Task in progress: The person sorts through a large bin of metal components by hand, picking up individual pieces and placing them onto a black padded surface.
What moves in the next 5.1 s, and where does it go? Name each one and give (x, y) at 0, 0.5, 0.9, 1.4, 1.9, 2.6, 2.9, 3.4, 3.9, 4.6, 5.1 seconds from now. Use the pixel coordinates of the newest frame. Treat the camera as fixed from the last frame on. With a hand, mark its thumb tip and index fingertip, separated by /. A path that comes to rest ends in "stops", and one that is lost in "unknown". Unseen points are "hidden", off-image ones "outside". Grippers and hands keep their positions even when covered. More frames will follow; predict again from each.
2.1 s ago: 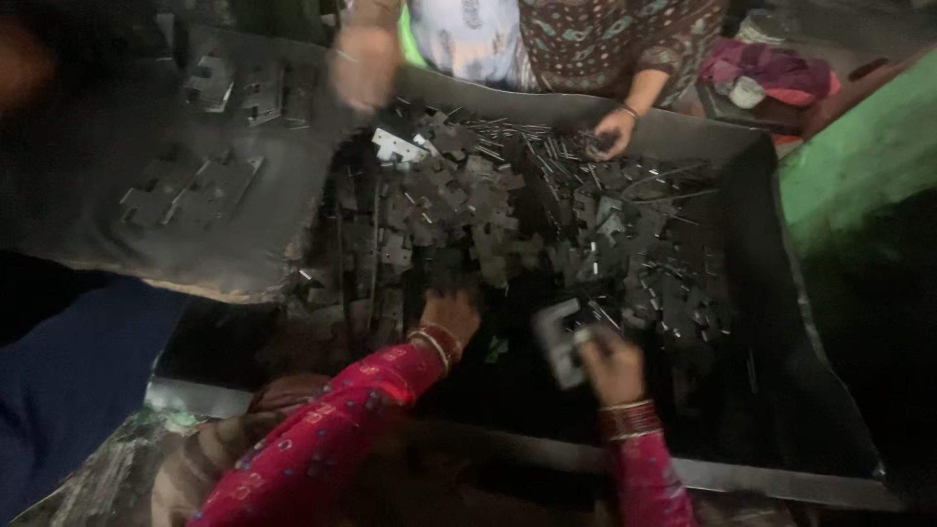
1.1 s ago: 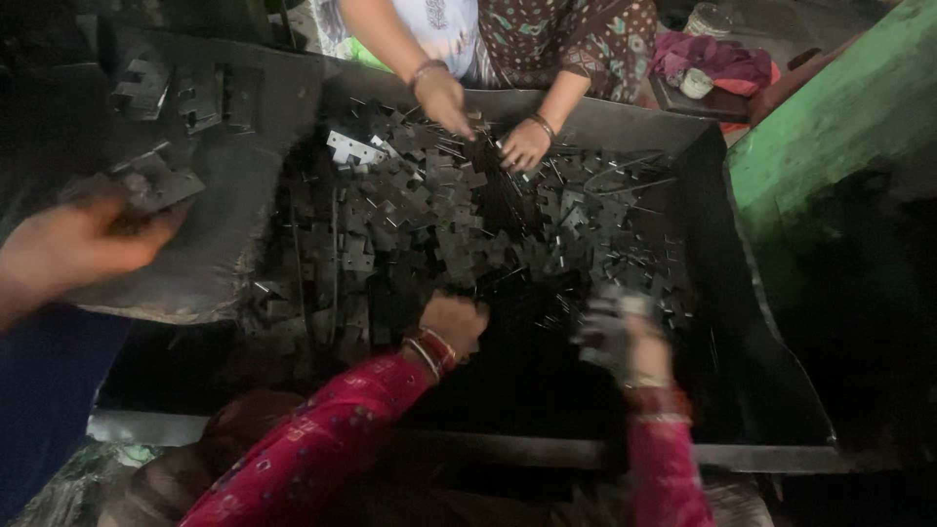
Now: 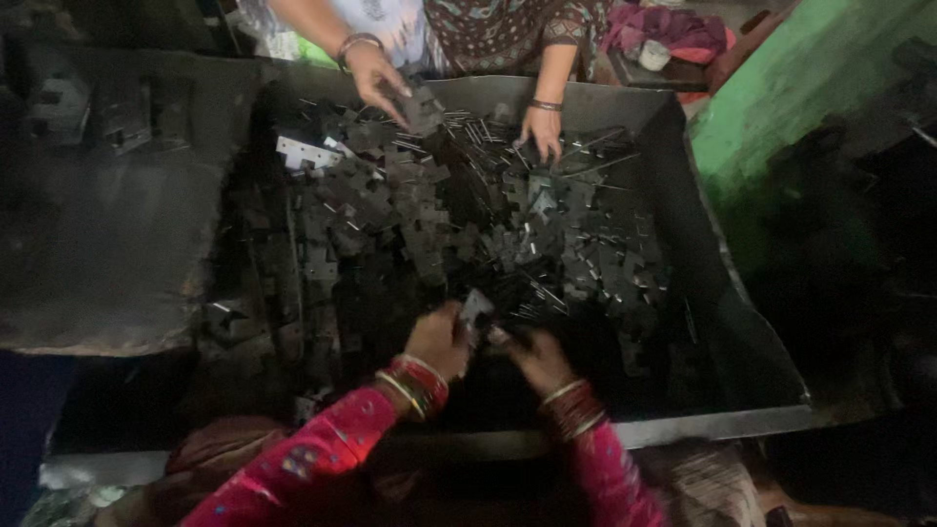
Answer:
notched metal hinge plate: (502, 331) (394, 247) (120, 170) (81, 233) (81, 233) (81, 233) (81, 233) hidden hidden hidden hidden
notched metal hinge plate: (474, 315) (381, 246) (102, 169) (47, 234) (47, 234) (47, 234) (47, 234) hidden hidden hidden hidden
notched metal hinge plate: hidden hidden hidden hidden (371, 281) (450, 325) (434, 290) (440, 309) (463, 312) (241, 188) (18, 225)
notched metal hinge plate: hidden hidden hidden (521, 323) (535, 327) (539, 315) (481, 332) (528, 345) (459, 330) (255, 192) (43, 231)
left hand: (466, 328)/(462, 314) (408, 266)/(409, 240) (137, 186)/(144, 193) (386, 262)/(376, 259) (394, 309)/(392, 297) (444, 314)/(445, 307) (429, 267)/(419, 249) (444, 286)/(441, 265) (441, 324)/(449, 299) (253, 214)/(258, 220) outside
right hand: (504, 338)/(500, 329) (560, 318)/(563, 295) (548, 311)/(557, 299) (518, 345)/(526, 298) (526, 343)/(536, 320) (526, 320)/(525, 312) (466, 346)/(475, 328) (544, 320)/(523, 321) (547, 328)/(563, 323) (611, 294)/(631, 298) (619, 316)/(612, 314)

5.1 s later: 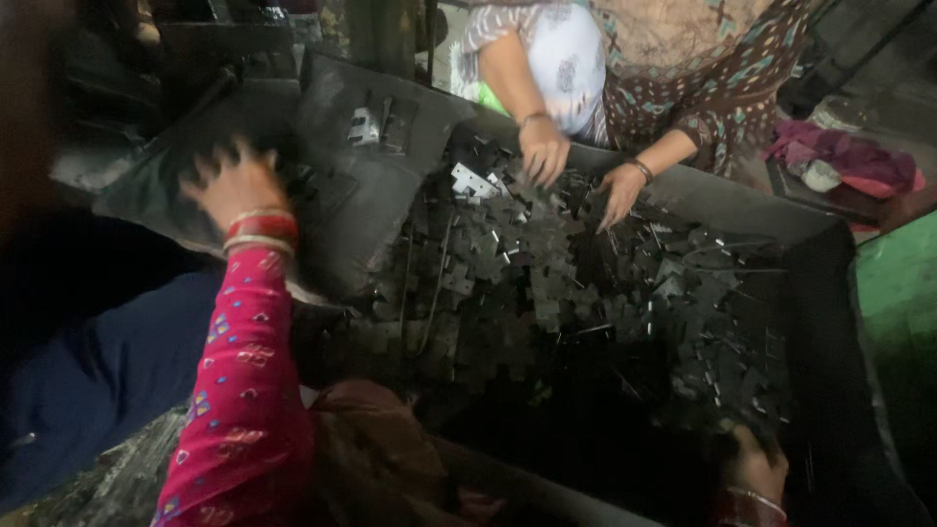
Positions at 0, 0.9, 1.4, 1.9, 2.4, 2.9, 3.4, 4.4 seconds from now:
notched metal hinge plate: (728, 441) (678, 389) (654, 366) (602, 403) (336, 150) (322, 179) hidden hidden
notched metal hinge plate: hidden (535, 365) (561, 297) (590, 398) (325, 149) (304, 173) hidden hidden
left hand: (272, 164)/(239, 141) (536, 364)/(535, 353) (559, 281)/(565, 265) (595, 425)/(573, 395) (354, 166)/(348, 145) (458, 268)/(455, 264) (433, 300)/(388, 270) (638, 455)/(666, 423)
right hand: (731, 429)/(722, 425) (691, 380)/(682, 357) (636, 367)/(641, 355) (624, 394)/(600, 385) (550, 436)/(573, 419) (542, 438)/(561, 421) (541, 446)/(550, 432) (796, 500)/(789, 500)

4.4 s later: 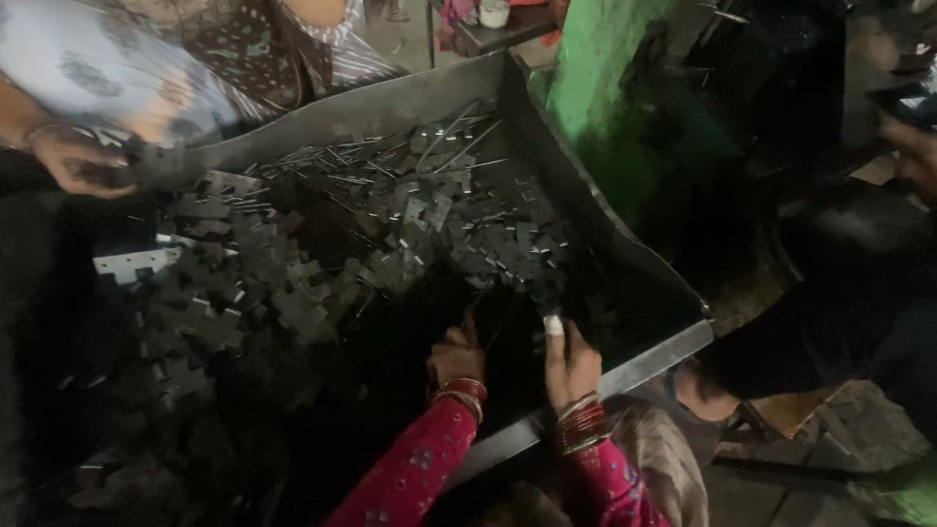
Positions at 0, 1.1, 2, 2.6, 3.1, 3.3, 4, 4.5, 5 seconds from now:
long thin metal rods: hidden hidden hidden hidden (302, 376) (334, 399) (338, 357) (354, 303) (430, 282)
left hand: (467, 364)/(469, 319) (473, 370)/(474, 345) (282, 377)/(301, 344) (343, 446)/(337, 431) (282, 461)/(280, 424) (300, 442)/(290, 410) (300, 419)/(295, 412) (341, 352)/(311, 325) (476, 237)/(471, 232)
right hand: (554, 323)/(559, 319) (506, 377)/(517, 357) (337, 406)/(337, 388) (379, 463)/(396, 452) (317, 460)/(305, 439) (436, 379)/(438, 370) (408, 338)/(412, 320) (486, 365)/(503, 347) (515, 357)/(527, 347)

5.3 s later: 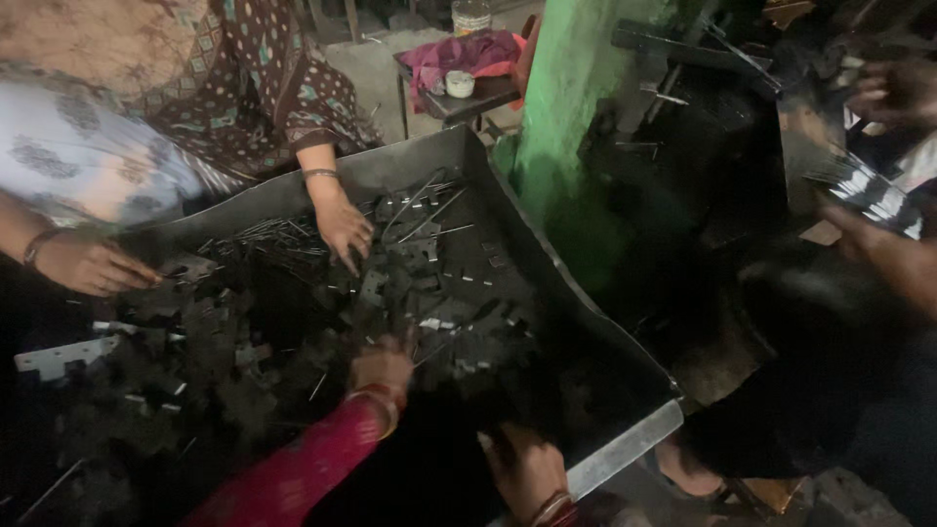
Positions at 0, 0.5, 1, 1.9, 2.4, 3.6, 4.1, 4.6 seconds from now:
long thin metal rods: (432, 346) (248, 468) (309, 450) (409, 421) hidden (421, 494) outside (214, 469)
left hand: (391, 375)/(403, 331) (331, 448)/(329, 426) (497, 377)/(494, 378) (528, 462)/(528, 436) (521, 461)/(532, 432) outside/(377, 476) outside/(260, 520) outside
right hand: (488, 444)/(503, 429) (479, 455)/(491, 445) (508, 432)/(513, 421) outside/(894, 142) outside/(874, 155) (590, 423)/(570, 419) (561, 427)/(560, 413) (317, 478)/(334, 455)

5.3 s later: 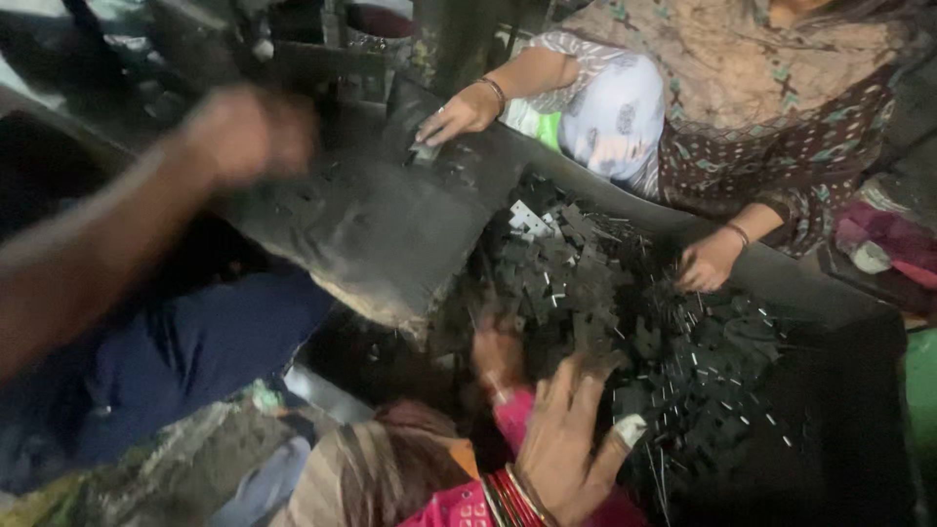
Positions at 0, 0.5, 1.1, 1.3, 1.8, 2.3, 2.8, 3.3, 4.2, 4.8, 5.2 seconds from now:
long thin metal rods: (568, 376) (522, 362) (528, 424) (531, 394) hidden hidden hidden hidden hidden hidden hidden
notched metal hinge plate: hidden hidden hidden hidden hidden (702, 473) (685, 479) (705, 457) (642, 377) (422, 218) (409, 237)
notched metal hinge plate: hidden hidden hidden hidden hidden (551, 354) (600, 366) (599, 342) (629, 373) (412, 215) (395, 229)
notched metal hinge plate: hidden hidden hidden hidden hidden hidden hidden hidden hidden (699, 492) (780, 491)
left hand: (630, 441)/(609, 367) (612, 420)/(597, 361) (548, 328)/(535, 286) (554, 323)/(540, 285) (553, 333)/(557, 315) (566, 405)/(555, 387) (613, 373)/(609, 358) (607, 340)/(605, 324) (612, 400)/(628, 365) (426, 227)/(419, 214) (550, 391)/(549, 388)
right hand: (551, 418)/(563, 402) (540, 406)/(549, 378) (586, 481)/(574, 423) (556, 461)/(574, 411) (607, 423)/(624, 427) (713, 444)/(713, 440) (696, 468)/(678, 448) (672, 449)/(673, 444) (666, 436)/(688, 427) (706, 479)/(705, 476) (782, 505)/(756, 473)

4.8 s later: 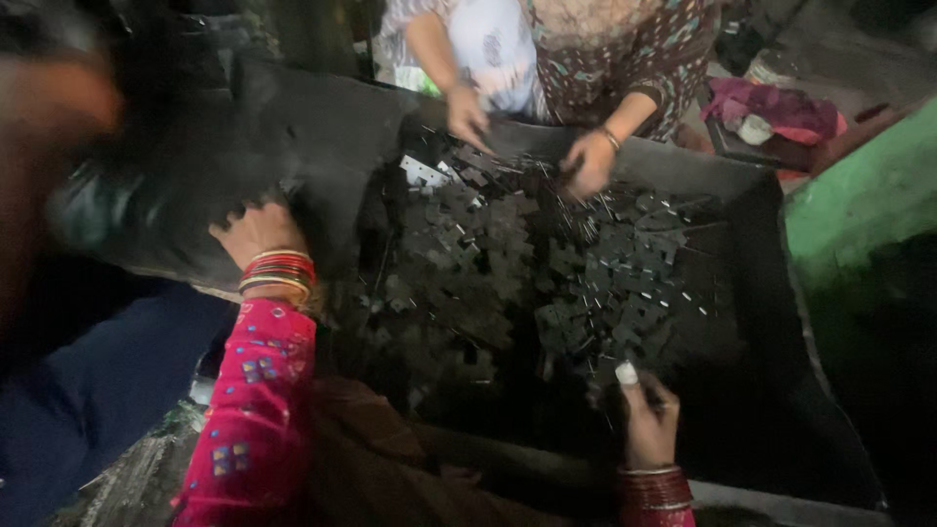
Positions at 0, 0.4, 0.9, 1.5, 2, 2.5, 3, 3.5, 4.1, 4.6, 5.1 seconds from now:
notched metal hinge plate: (281, 199) (272, 224) hidden hidden hidden hidden hidden hidden hidden hidden hidden
notched metal hinge plate: (268, 199) (253, 220) hidden hidden hidden hidden hidden hidden hidden hidden hidden
notched metal hinge plate: (615, 389) (669, 371) (536, 343) (571, 380) (448, 249) (352, 197) (270, 216) (270, 216) hidden hidden hidden
notched metal hinge plate: hidden (467, 297) (481, 274) (506, 309) (433, 246) (338, 197) (256, 209) (256, 209) hidden hidden hidden
notched metal hinge plate: hidden hidden hidden hidden hidden hidden (631, 372) (556, 363) (558, 342) (540, 320) (353, 184)
notched metal hinge plate: hidden hidden hidden hidden hidden hidden hidden (494, 309) (528, 333) (527, 318) (343, 184)
left hand: (285, 208)/(274, 196) (471, 336)/(471, 334) (497, 278)/(496, 269) (524, 324)/(518, 302) (440, 276)/(437, 283) (374, 227)/(370, 220) (483, 386)/(482, 374) (492, 320)/(486, 304) (536, 340)/(529, 304) (517, 334)/(517, 324) (323, 210)/(322, 222)
right hand: (623, 373)/(624, 371) (680, 380)/(657, 357) (518, 355)/(525, 355) (598, 359)/(577, 356) (537, 324)/(550, 309) (526, 321)/(539, 307) (689, 355)/(638, 338) (538, 363)/(546, 348) (573, 331)/(547, 333) (583, 374)/(601, 360) (647, 356)/(649, 353)

